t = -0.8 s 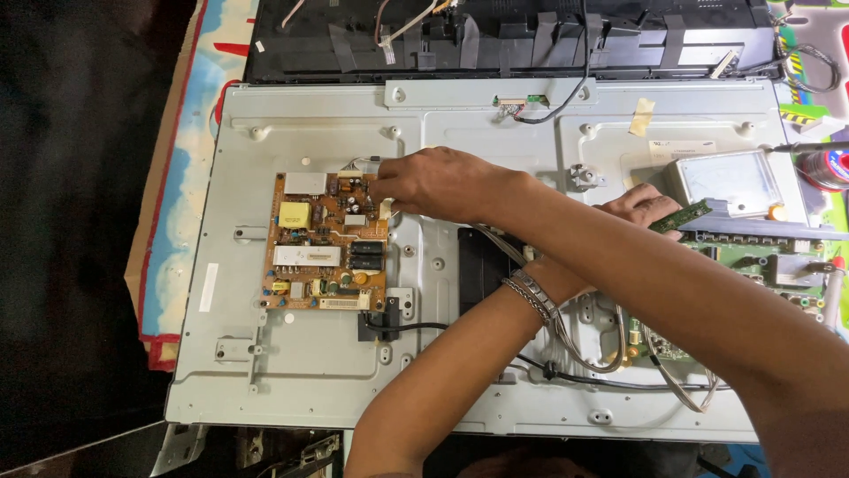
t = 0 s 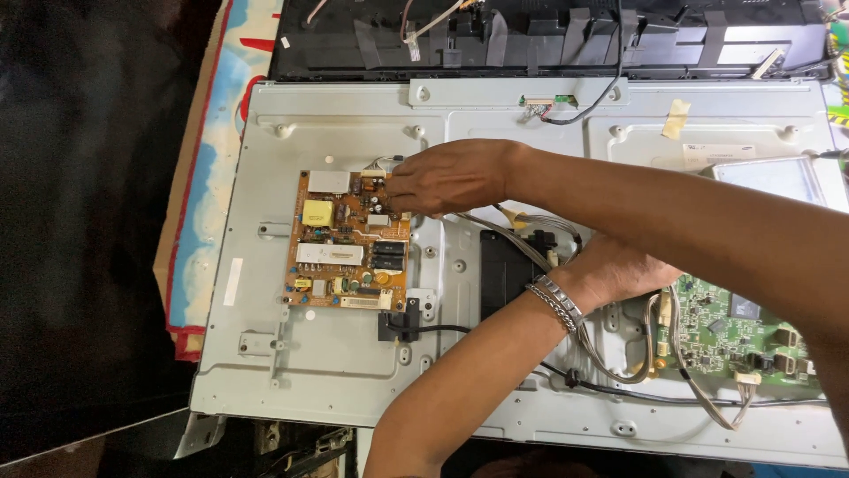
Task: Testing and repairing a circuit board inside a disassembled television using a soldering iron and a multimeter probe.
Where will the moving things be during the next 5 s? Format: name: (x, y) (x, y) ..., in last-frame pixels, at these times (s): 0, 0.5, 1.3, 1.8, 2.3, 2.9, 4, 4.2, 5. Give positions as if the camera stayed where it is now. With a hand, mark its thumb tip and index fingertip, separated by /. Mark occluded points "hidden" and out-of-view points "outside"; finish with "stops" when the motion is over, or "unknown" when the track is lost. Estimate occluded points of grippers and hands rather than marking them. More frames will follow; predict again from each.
red-tipped multimeter probe: outside outside outside outside outside outside outside outside (841, 360)
small narrow green circuit board: hidden hidden (710, 218) (653, 235) (685, 237) (691, 231) stops
left hand: (643, 257)/(638, 234) (560, 275)/(560, 256) (648, 232)/(650, 211) (666, 247)/(662, 229) (699, 245)/(700, 235) (702, 242)/(705, 231) (713, 242)/(700, 233) (712, 243)/(701, 234) (705, 245)/(702, 222)
right hand: (425, 221)/(403, 201) (415, 186)/(403, 182) (420, 184)/(423, 183) (389, 259)/(386, 247) outside outside (842, 354)/(815, 312) (836, 349)/(816, 303) (821, 354)/(816, 307)

